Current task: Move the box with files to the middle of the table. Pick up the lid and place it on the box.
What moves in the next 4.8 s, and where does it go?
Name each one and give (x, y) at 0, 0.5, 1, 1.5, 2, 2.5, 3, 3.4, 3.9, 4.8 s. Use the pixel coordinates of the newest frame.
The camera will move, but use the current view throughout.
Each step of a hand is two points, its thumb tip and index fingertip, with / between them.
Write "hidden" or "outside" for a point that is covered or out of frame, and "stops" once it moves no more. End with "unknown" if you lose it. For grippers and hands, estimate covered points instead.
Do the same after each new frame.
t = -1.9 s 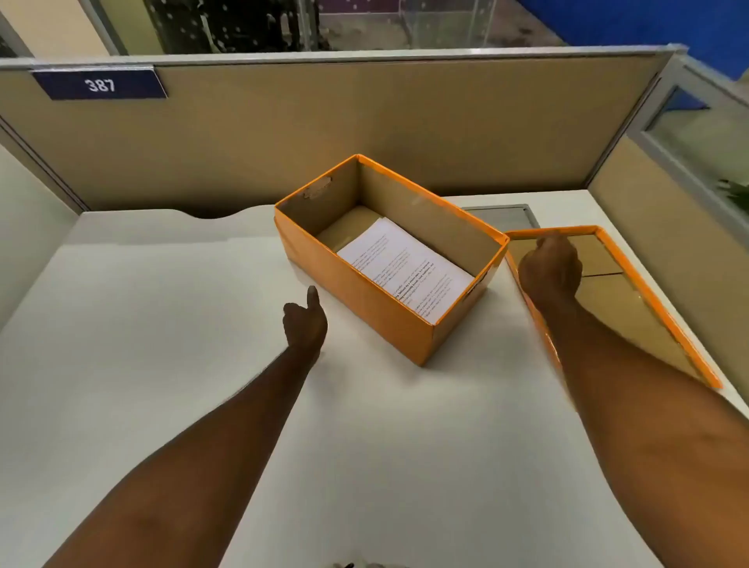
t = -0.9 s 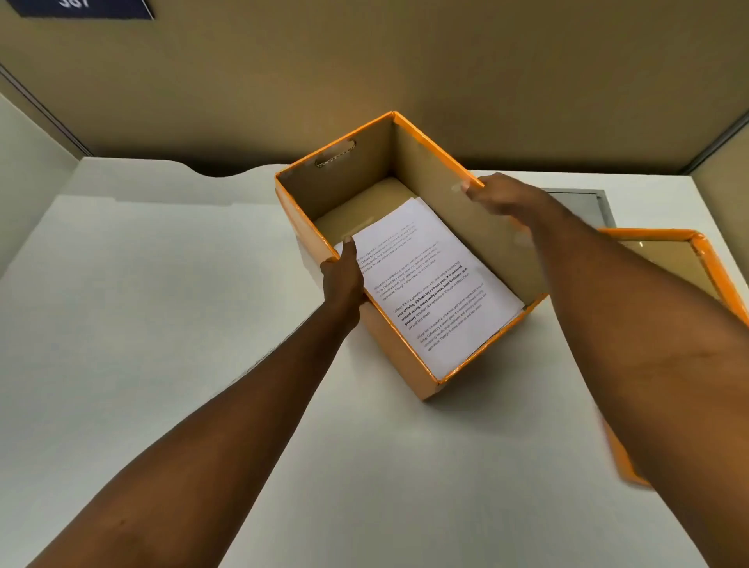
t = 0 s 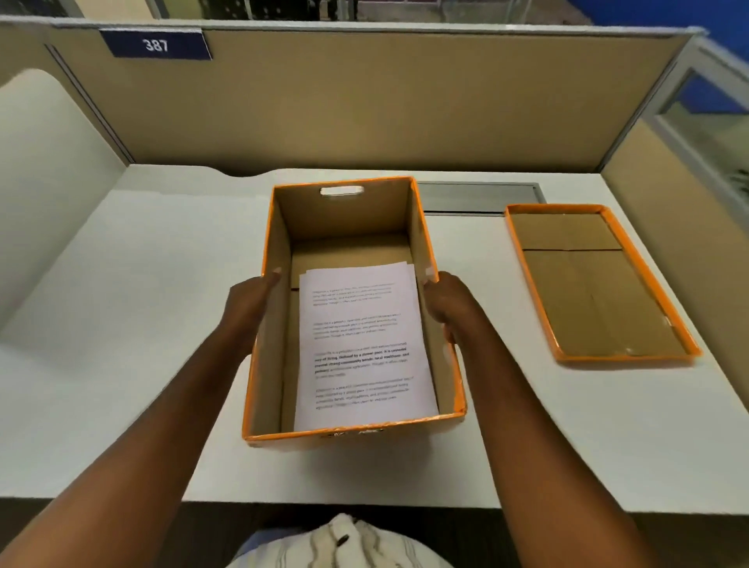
orange cardboard box with papers: (353, 314) (333, 335) (326, 317) stops
orange box lid: (594, 283) (594, 283) (594, 283) (594, 283) (594, 283) (549, 308) (544, 296) (573, 263) (518, 200) (358, 276)
left hand: (281, 271)/(279, 290) (259, 281)/(250, 311) (318, 256)/(302, 265) (501, 252)/(494, 277) (554, 276)/(538, 288) (531, 274)/(534, 287) (500, 276)/(505, 282) (538, 203)/(529, 231) (567, 189)/(520, 196) (272, 235)/(271, 227)
right hand: (422, 283)/(428, 287) (398, 312)/(406, 312) (426, 286)/(438, 304) (531, 282)/(549, 292) (635, 271)/(657, 275) (640, 291)/(650, 293) (657, 281)/(661, 281) (670, 249)/(679, 243) (506, 237)/(531, 216) (436, 285)/(441, 289)

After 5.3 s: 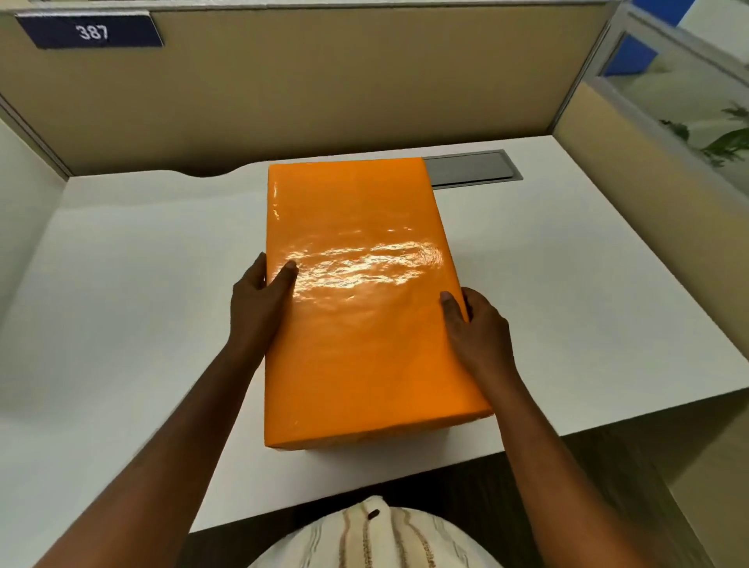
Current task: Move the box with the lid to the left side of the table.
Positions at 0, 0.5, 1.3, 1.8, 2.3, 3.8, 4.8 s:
orange cardboard box with papers: (363, 438) (363, 438) (363, 438) (363, 438) (363, 438) (316, 380) (69, 278)
orange box lid: (363, 299) (363, 307) (366, 306) (366, 306) (369, 305) (295, 266) (34, 177)
left hand: (289, 261)/(281, 248) (296, 268)/(298, 270) (301, 272)/(284, 263) (300, 253)/(265, 229) (314, 249)/(281, 227) (216, 311)/(210, 288) outside
right hand: (447, 292)/(446, 292) (441, 288)/(440, 299) (441, 296)/(450, 290) (424, 262)/(446, 230) (404, 239)/(417, 215) (388, 288)/(387, 268) (135, 187)/(155, 178)

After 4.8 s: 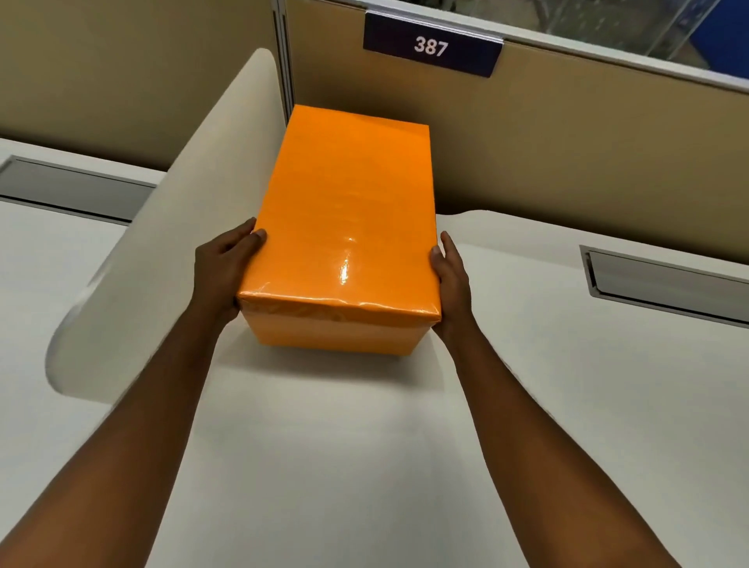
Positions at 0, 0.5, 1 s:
orange cardboard box with papers: (339, 335) (320, 317) (319, 310)
orange box lid: (349, 213) (339, 202) (338, 194)
left hand: (260, 233)/(253, 220) (255, 215)/(249, 205) (254, 205)/(248, 212)
right hand: (436, 250)/(443, 236) (413, 242)/(422, 231) (405, 233)/(412, 222)

